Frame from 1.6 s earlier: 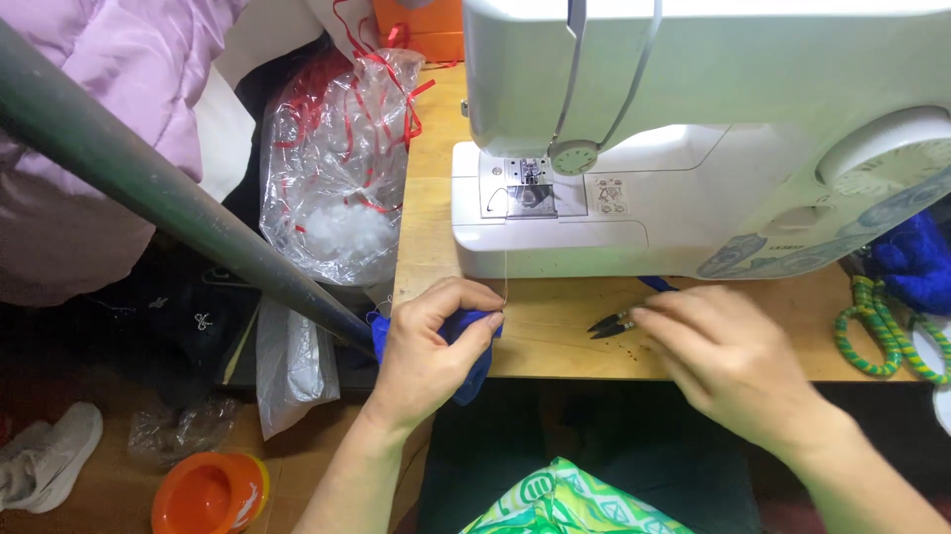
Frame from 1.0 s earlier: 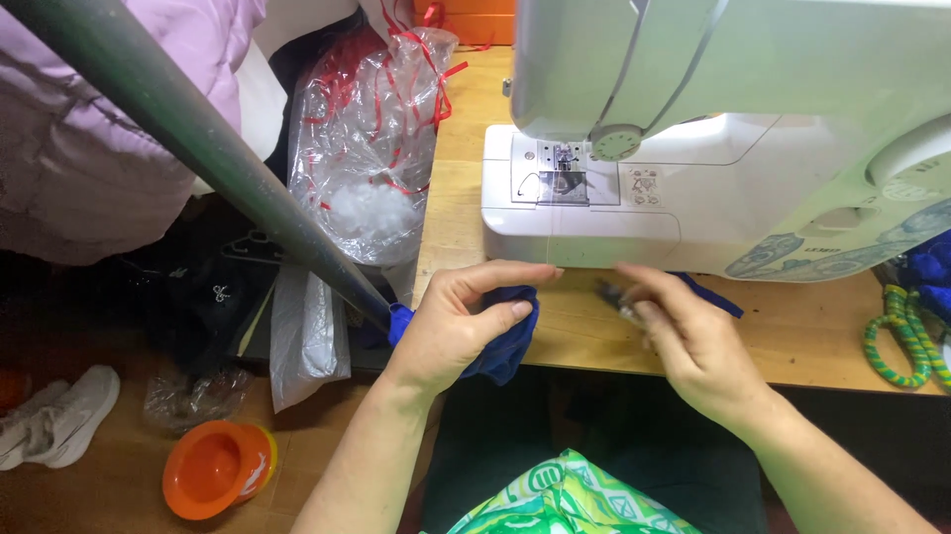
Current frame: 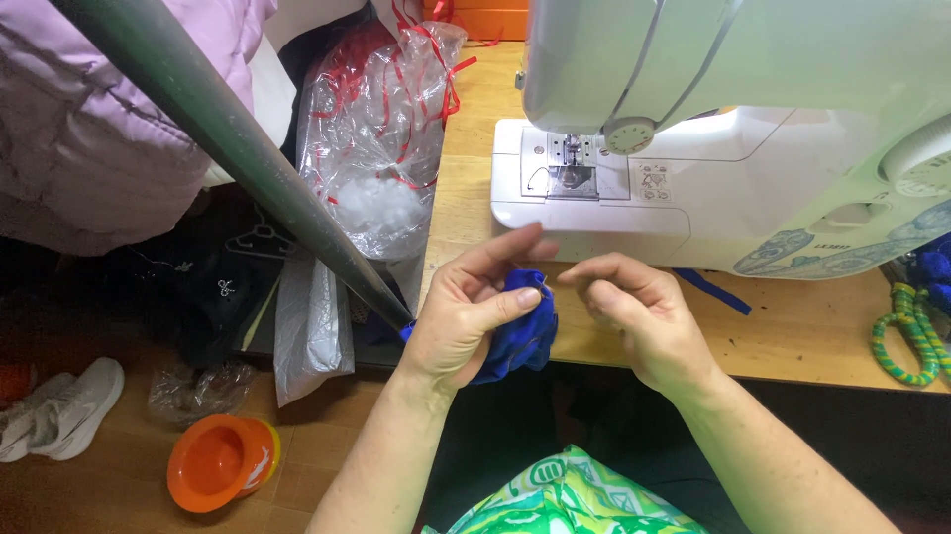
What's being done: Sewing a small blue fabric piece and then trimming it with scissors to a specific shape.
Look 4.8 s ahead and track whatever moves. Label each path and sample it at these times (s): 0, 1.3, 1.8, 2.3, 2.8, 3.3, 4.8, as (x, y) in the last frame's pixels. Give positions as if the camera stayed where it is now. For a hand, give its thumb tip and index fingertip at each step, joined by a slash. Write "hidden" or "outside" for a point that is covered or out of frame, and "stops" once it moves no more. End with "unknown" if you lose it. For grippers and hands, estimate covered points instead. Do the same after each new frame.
blue satin fabric piece: (517, 332) (633, 432) (671, 457) (601, 404) (515, 345) (509, 349) (490, 341)
small black thread snips: hidden (859, 497) (901, 485) (749, 373) (605, 389) (574, 347) (732, 314)
left hand: (547, 299)/(538, 228) (581, 448)/(588, 447) (588, 484)/(602, 496) (541, 352)/(525, 335) (511, 289)/(504, 264) (511, 344)/(514, 308) (456, 380)/(457, 384)
right hand: (581, 291)/(561, 272) (795, 500)/(766, 482) (826, 452)/(827, 473) (691, 364)/(675, 367) (609, 357)/(569, 337) (566, 344)/(544, 314) (570, 321)/(536, 308)

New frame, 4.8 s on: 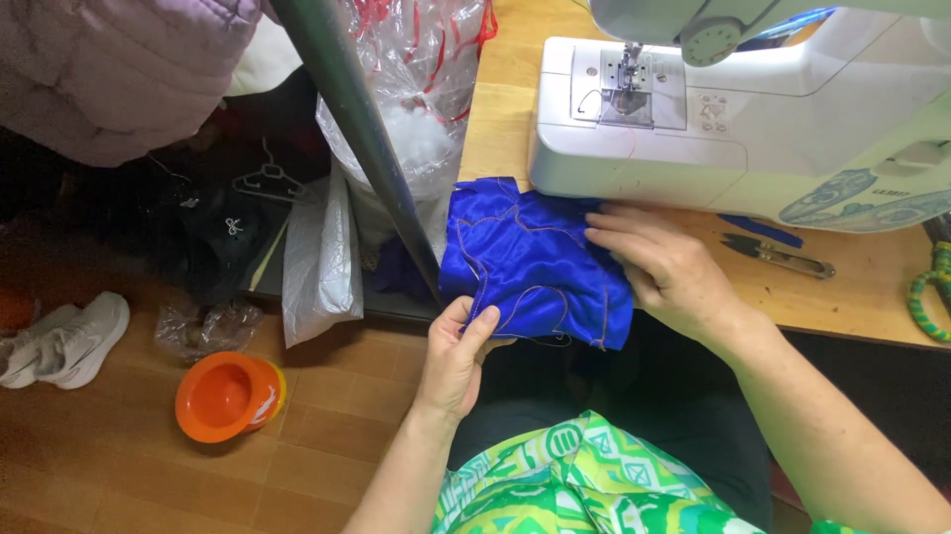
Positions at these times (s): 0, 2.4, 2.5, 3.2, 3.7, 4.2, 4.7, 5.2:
blue satin fabric piece: (535, 267) (545, 274) (548, 274) (571, 281) (583, 285) (581, 286) stops
large scissors with green-yellow handles: (942, 255) hidden outside (732, 515) (721, 490) (711, 475) (710, 475) (725, 484)
left hand: (497, 305)/(496, 311) (596, 329)/(596, 324) (600, 328)/(600, 321) (632, 324)/(619, 301) (652, 332)/(619, 294) stops

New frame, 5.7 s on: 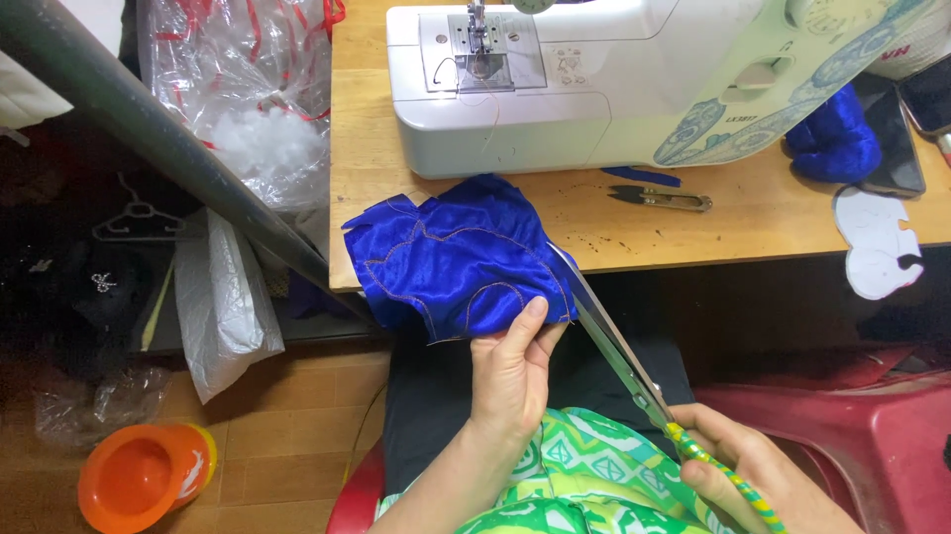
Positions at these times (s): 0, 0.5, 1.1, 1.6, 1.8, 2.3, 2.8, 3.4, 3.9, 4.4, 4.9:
blue satin fabric piece: (461, 260) (456, 254) (459, 245) (457, 245) (456, 244) (455, 244) (454, 243) (443, 227) stops
large scissors with green-yellow handles: (660, 412) (670, 405) (681, 394) (673, 369) (670, 372) (672, 373) (680, 375) (671, 380) (672, 384) (691, 376) (642, 346)
left hand: (541, 302)/(521, 270) (539, 297)/(520, 268) (537, 289)/(532, 271) (536, 292)/(532, 273) (534, 293)/(532, 275) (533, 291)/(529, 269) (534, 292)/(542, 275) (511, 257)/(521, 248) (513, 242)/(518, 243) (500, 247)/(512, 247) (502, 255)/(511, 255)
right hand: (676, 462)/(640, 425) (687, 450)/(656, 423) (702, 439)/(666, 416) (705, 416)/(663, 389) (694, 416)/(659, 400) (696, 409)/(667, 413) (698, 405)/(685, 420) (689, 412)/(685, 428) (689, 418)/(685, 431) (726, 393)/(690, 426) (677, 371)/(641, 351)

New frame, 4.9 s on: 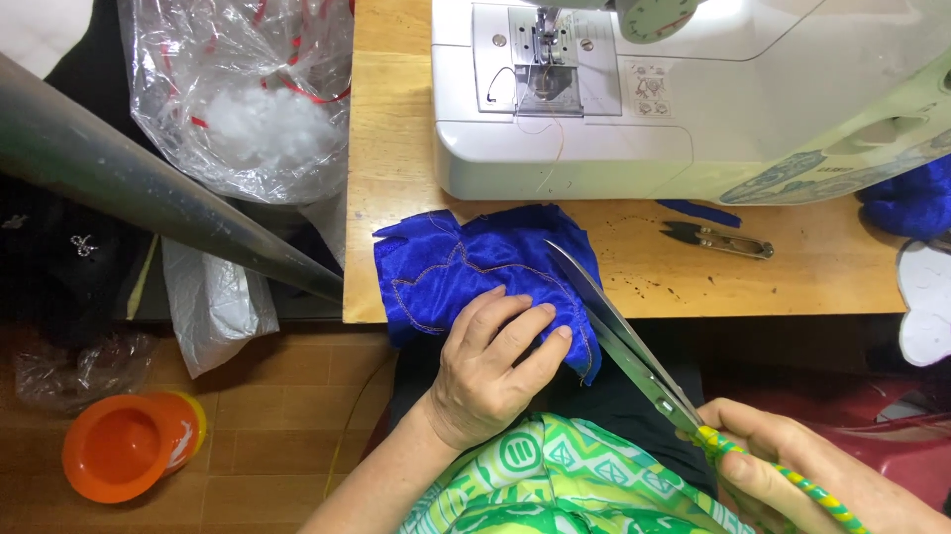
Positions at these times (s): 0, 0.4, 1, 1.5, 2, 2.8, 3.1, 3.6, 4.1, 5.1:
blue satin fabric piece: (484, 279) (485, 279) (483, 278) (476, 279) (477, 277) (468, 275) stops
large scissors with green-yellow handles: (687, 420) (680, 419) (677, 419) (690, 401) (697, 401) (695, 375) (698, 382) (669, 381) (676, 383) (683, 380)
left hand: (554, 328)/(566, 333) (552, 329)/(564, 333) (548, 328)/(560, 333) (526, 339)/(542, 338) (511, 343)/(529, 342) (497, 348)/(517, 343) (495, 352)/(510, 347) (496, 360)/(512, 350) (486, 354)/(504, 350) (474, 356)/(485, 353)
right hand: (729, 462)/(683, 421) (710, 462)/(657, 455) (698, 454)/(644, 446) (717, 452)/(681, 438) (720, 451)/(699, 438) (708, 432)/(710, 397) (713, 433)/(715, 416) (677, 439)/(680, 412) (684, 433)/(688, 421) (694, 420)/(737, 429)

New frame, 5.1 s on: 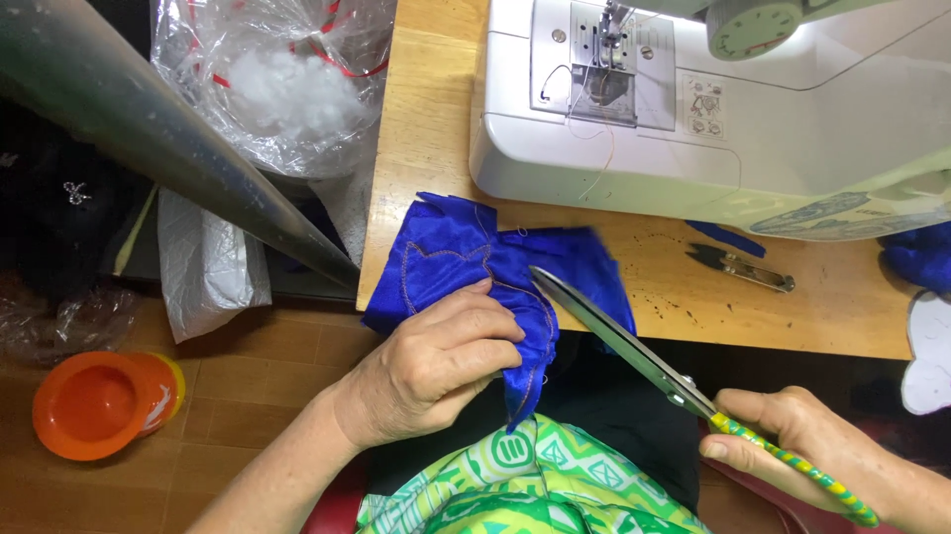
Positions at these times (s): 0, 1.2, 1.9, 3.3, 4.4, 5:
blue satin fabric piece: (502, 282) (474, 287) stops
large scissors with green-yellow handles: (694, 402) (687, 383) (700, 397) (686, 394) (694, 380) (667, 399)
left hand: (504, 360)/(515, 359) (477, 369)/(486, 364) (458, 361)/(473, 360) (452, 321)/(460, 327) (446, 319)/(454, 322) (455, 321)/(459, 327)
right hand: (702, 444)/(744, 457) (715, 439)/(747, 428) (757, 447)/(746, 443) (719, 446)/(745, 442) (732, 431)/(748, 422) (687, 456)/(713, 453)

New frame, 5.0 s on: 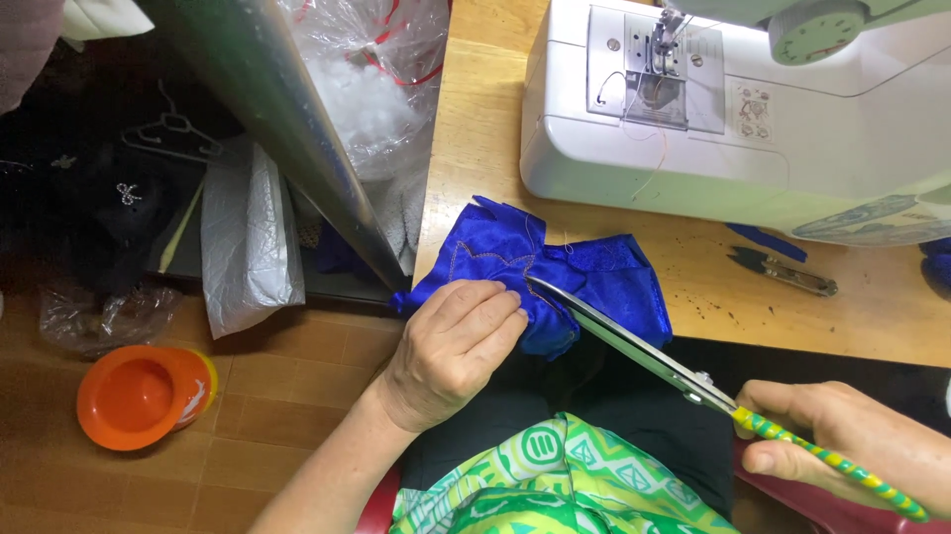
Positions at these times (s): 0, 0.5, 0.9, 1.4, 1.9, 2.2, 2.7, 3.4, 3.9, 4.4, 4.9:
blue satin fabric piece: (532, 279) (538, 284) (540, 282) (539, 283) (541, 282) (541, 281) (550, 283) (573, 296) (580, 303) stops
large scissors with green-yellow handles: (713, 398) (698, 420) (703, 428) (696, 434) (692, 438) (692, 436) (696, 451) (677, 431) (659, 430) (658, 434) (652, 427)
left hand: (519, 309)/(523, 315) (521, 310)/(529, 313) (524, 309)/(533, 314) (527, 310)/(533, 314) (530, 311)/(536, 314) (528, 310)/(536, 313) (533, 308)/(541, 311) (537, 265)/(518, 237) (548, 266)/(521, 268) (550, 267)/(516, 263) (551, 273)/(518, 267)
right hand: (736, 453)/(760, 453) (717, 460)/(721, 483) (736, 471)/(699, 472) (718, 472)/(670, 496) (723, 474)/(663, 481) (715, 475)/(657, 477) (744, 484)/(704, 456) (699, 481)/(659, 476) (692, 481)/(638, 467) (695, 484)/(650, 482) (685, 474)/(653, 480)

